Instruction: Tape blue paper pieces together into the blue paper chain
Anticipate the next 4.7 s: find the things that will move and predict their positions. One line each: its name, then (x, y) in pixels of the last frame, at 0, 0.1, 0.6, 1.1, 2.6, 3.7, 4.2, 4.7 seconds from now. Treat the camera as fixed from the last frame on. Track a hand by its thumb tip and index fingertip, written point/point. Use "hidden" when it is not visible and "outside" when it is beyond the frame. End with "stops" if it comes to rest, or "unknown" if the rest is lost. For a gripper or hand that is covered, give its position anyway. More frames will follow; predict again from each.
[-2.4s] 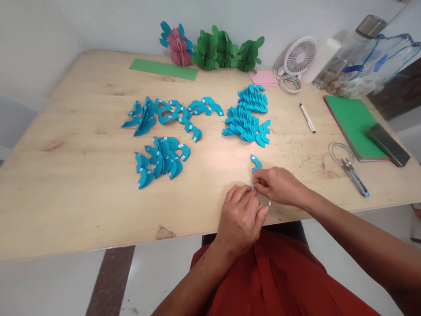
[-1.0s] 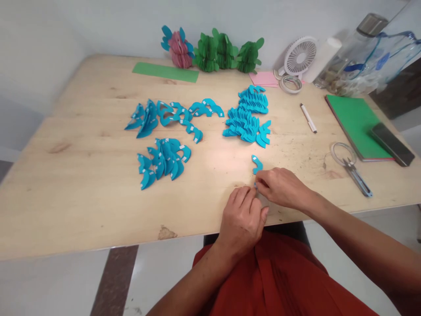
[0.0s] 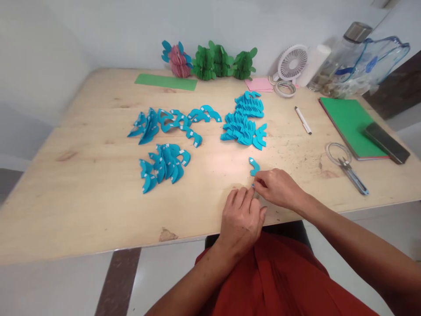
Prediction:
blue paper cutout piece: (254, 173) (254, 172) (258, 173) (261, 170) (253, 171) (254, 176) (251, 181) (251, 176)
left hand: (263, 208)/(259, 210) (263, 208)/(260, 209) (263, 208)/(259, 210) (268, 207)/(263, 208) (252, 189)/(255, 189) (241, 180)/(244, 182) (257, 189)/(241, 174) (247, 185)/(233, 174)
right hand: (258, 182)/(261, 191) (259, 182)/(260, 189) (270, 181)/(269, 187) (273, 183)/(267, 184) (270, 180)/(264, 170) (253, 197)/(247, 173) (254, 196)/(248, 171) (259, 194)/(254, 176)

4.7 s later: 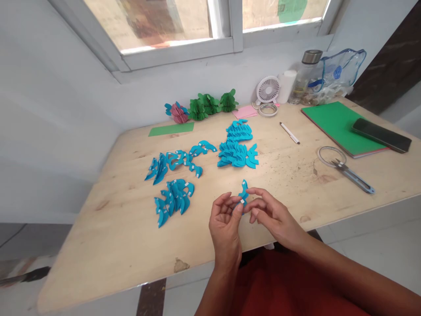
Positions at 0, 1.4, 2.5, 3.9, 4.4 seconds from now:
blue paper cutout piece: (243, 195) (251, 207) (258, 224) (253, 231) (257, 227)
left hand: (241, 204)/(229, 196) (242, 213)/(237, 203) (265, 208)/(266, 214) (264, 213)/(261, 221) (263, 210)/(265, 216)
right hand: (252, 211)/(246, 194) (255, 202)/(256, 206) (271, 204)/(268, 209) (270, 210)/(267, 212) (270, 210)/(272, 209)

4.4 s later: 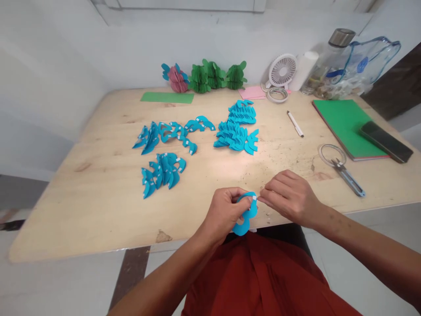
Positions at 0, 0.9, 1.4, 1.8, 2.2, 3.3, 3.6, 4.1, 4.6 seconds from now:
blue paper cutout piece: (245, 214) (254, 209) (261, 209) (260, 207) (259, 208) (255, 201) (252, 191) (254, 190) (251, 186)
small white tape piece: hidden hidden hidden hidden hidden (358, 161) (280, 187) (257, 184) (259, 189)
left hand: (255, 198)/(256, 205) (260, 202)/(257, 210) (270, 208)/(263, 209) (268, 203)/(261, 205) (268, 205)/(260, 205) (263, 200)/(255, 194) (259, 191)/(251, 181) (261, 190)/(260, 189) (257, 188)/(257, 189)
right hand: (262, 199)/(264, 199) (263, 197)/(265, 200) (290, 189)/(287, 190) (347, 169)/(342, 168) (341, 169)/(335, 169) (358, 163)/(353, 165) (286, 185)/(285, 190) (261, 185)/(259, 188) (263, 189)/(261, 193)

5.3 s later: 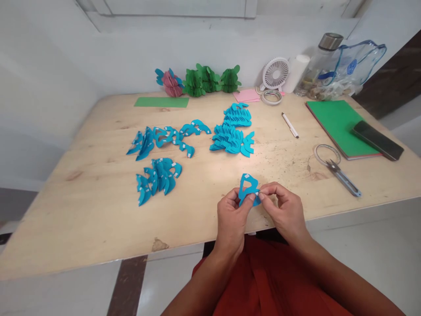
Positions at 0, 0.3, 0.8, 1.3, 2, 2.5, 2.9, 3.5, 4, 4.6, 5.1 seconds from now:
left hand: (257, 194)/(255, 194) (258, 196)/(255, 195) (257, 196)/(255, 194) (255, 198)/(255, 193) (251, 198)/(257, 187) (251, 200)/(258, 186) (253, 201)/(257, 184) (253, 198)/(255, 188) stops

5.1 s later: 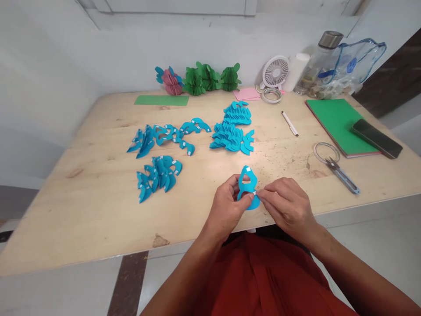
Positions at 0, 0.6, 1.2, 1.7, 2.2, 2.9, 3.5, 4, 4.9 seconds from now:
right hand: (264, 197)/(257, 198) (264, 200)/(255, 197) (264, 200)/(254, 197) (262, 196)/(258, 199) (257, 194)/(260, 200) (257, 193)/(259, 199) (259, 197)/(253, 196) (262, 194)/(257, 199) (262, 187)/(262, 197)

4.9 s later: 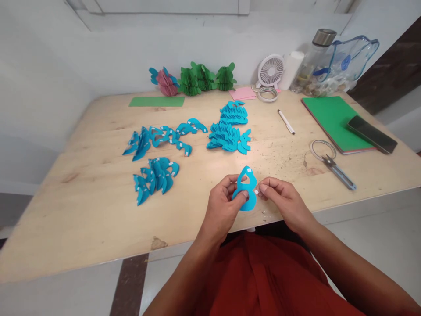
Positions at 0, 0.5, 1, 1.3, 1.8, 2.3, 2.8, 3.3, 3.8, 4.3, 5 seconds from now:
blue paper cutout piece: (247, 189) (246, 189) (246, 188) (242, 190) (240, 201) hidden hidden hidden (276, 202) stops
left hand: (251, 193)/(248, 182) (250, 193)/(249, 182) (249, 193)/(247, 182) (244, 190)/(246, 188) (244, 196)/(251, 189) (251, 196)/(258, 193) (251, 194)/(257, 190) (252, 195)/(258, 190) (252, 195)/(257, 193) (250, 196)/(257, 194) (249, 193)/(253, 201)
right hand: (259, 186)/(259, 196) (257, 195)/(258, 200) (257, 194)/(255, 197) (258, 193)/(259, 197) (258, 192)/(260, 197) (257, 193)/(258, 195) (256, 193)/(257, 193) (256, 192)/(257, 193) (260, 193)/(256, 197) (259, 195)/(254, 198) (256, 192)/(257, 194)

